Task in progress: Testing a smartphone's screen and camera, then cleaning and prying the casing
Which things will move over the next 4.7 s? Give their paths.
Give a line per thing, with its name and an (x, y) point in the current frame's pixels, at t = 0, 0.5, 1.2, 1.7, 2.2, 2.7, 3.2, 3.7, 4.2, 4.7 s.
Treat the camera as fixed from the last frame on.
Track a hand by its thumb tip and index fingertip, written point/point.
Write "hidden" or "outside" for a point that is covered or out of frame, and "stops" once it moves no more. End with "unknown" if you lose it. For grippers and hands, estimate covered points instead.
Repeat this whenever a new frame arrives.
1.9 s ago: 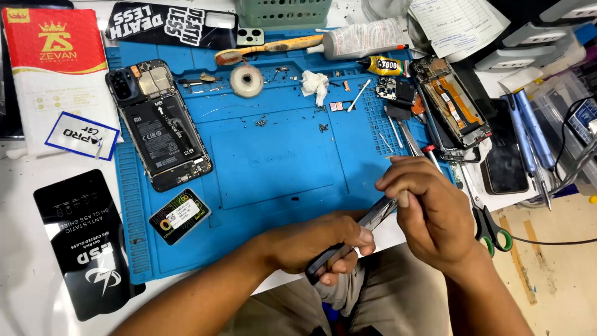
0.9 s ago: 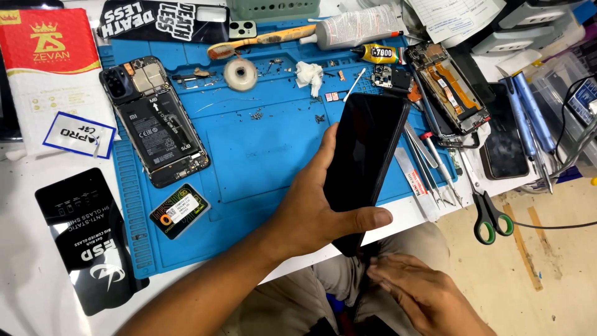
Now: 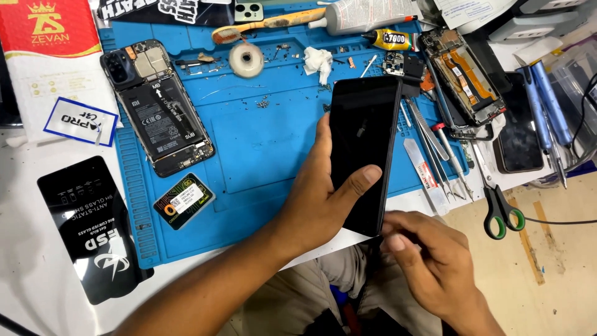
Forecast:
black smartphone: (363, 154) (369, 149) (388, 161) (423, 184) (416, 179) (418, 179) (411, 182) (412, 182) (415, 182) (419, 184)
left hand: (374, 168)/(333, 109) (382, 175)/(327, 105) (392, 191)/(350, 109) (388, 198)/(387, 140) (380, 190)/(384, 138) (376, 187)/(383, 138) (375, 187)/(384, 143) (368, 181)/(382, 140) (364, 177)/(382, 146) (362, 173)/(381, 145)
right hand: (395, 239)/(383, 219) (384, 220)/(382, 228) (421, 174)/(364, 148) (462, 192)/(382, 165) (459, 185)/(378, 166) (463, 188)/(379, 162) (455, 188)/(380, 168) (460, 182)/(365, 170) (466, 180)/(378, 163) (468, 183)/(373, 171)

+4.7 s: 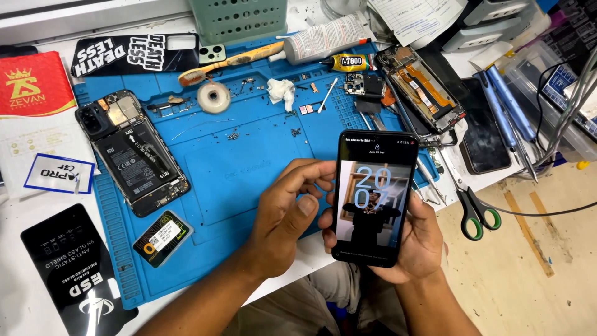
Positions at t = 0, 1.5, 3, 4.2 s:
black smartphone: (374, 198) (380, 205) (372, 234) (370, 228)
left hand: (308, 197)/(334, 166) (310, 195)/(339, 175) (347, 212)/(343, 204) (350, 206)/(348, 206)
right hand: (416, 193)/(334, 190) (421, 203)/(347, 190) (394, 206)/(347, 251) (392, 211)/(343, 233)

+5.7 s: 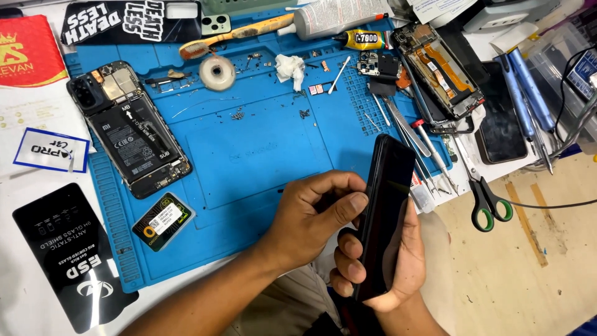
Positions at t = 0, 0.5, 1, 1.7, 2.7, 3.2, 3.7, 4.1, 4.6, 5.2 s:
black smartphone: (383, 217) (387, 219) (382, 219) (380, 223) (388, 216) (399, 226) (399, 228) (410, 235) (470, 215) (454, 203)
left hand: (363, 198)/(365, 194) (367, 203)/(366, 208) (363, 198)/(362, 193) (365, 198)/(362, 206) (364, 198)/(363, 193) (357, 198)/(358, 202) (379, 220)/(379, 224) (384, 226)/(374, 242) (378, 269)/(378, 255) (369, 302)/(394, 309)
right hand: (407, 201)/(359, 220) (409, 202)/(361, 230) (407, 205)/(353, 210) (408, 207)/(356, 214) (414, 205)/(360, 215) (407, 205)/(390, 235) (434, 220)/(368, 219) (453, 230)/(371, 225) (518, 211)/(434, 201) (507, 208)/(426, 180)

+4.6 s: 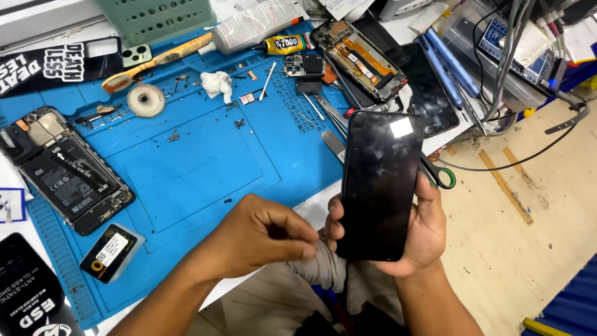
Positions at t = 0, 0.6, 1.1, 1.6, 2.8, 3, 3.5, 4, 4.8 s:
black smartphone: (381, 187) (366, 178) (346, 178) (310, 173) (294, 168) (285, 168) (292, 167) (293, 169) (296, 170)
left hand: (314, 254)/(315, 241) (310, 287)/(334, 288) (300, 202)/(291, 163) (302, 208)/(280, 170) (280, 196)/(269, 149) (268, 191)/(263, 146) (277, 198)/(272, 165) (276, 210)/(273, 165) (269, 207)/(276, 168)
right hand: (421, 175)/(347, 180) (409, 174)/(338, 162) (384, 169)/(322, 168) (343, 162)/(289, 157) (331, 168)/(289, 157) (327, 185)/(290, 155) (311, 227)/(297, 161) (301, 224)/(291, 171) (297, 222)/(294, 170)

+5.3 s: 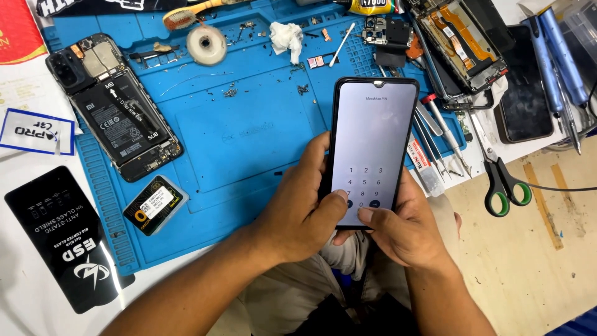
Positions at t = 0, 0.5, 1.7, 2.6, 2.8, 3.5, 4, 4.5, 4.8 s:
left hand: (337, 193)/(351, 145) (337, 193)/(349, 142) (337, 194)/(352, 144) (344, 198)/(361, 145) (344, 200)/(354, 145) (351, 195)/(347, 139) (346, 196)/(354, 141) stops
right hand: (361, 212)/(365, 150) (361, 214)/(365, 153) (369, 210)/(364, 154) (367, 202)/(361, 157) (367, 204)/(364, 156) (364, 213)/(365, 154) (382, 221)/(369, 153) (374, 211)/(366, 151) (378, 218)/(365, 156)

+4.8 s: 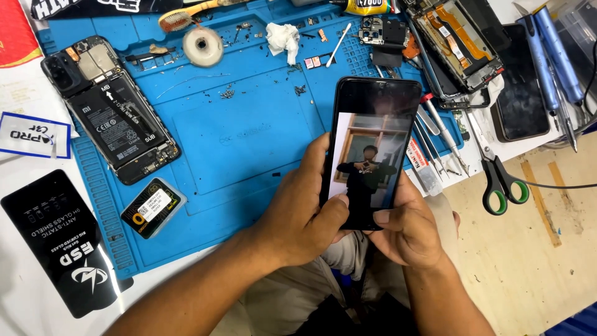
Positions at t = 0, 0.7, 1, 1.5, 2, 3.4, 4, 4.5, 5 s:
right hand: (376, 219)/(362, 157) (378, 224)/(364, 149) (374, 225)/(362, 152) (373, 225)/(363, 149) (371, 225)/(362, 149) (369, 225)/(365, 152) (370, 227)/(367, 149) (370, 226)/(361, 155) (371, 232)/(366, 149)

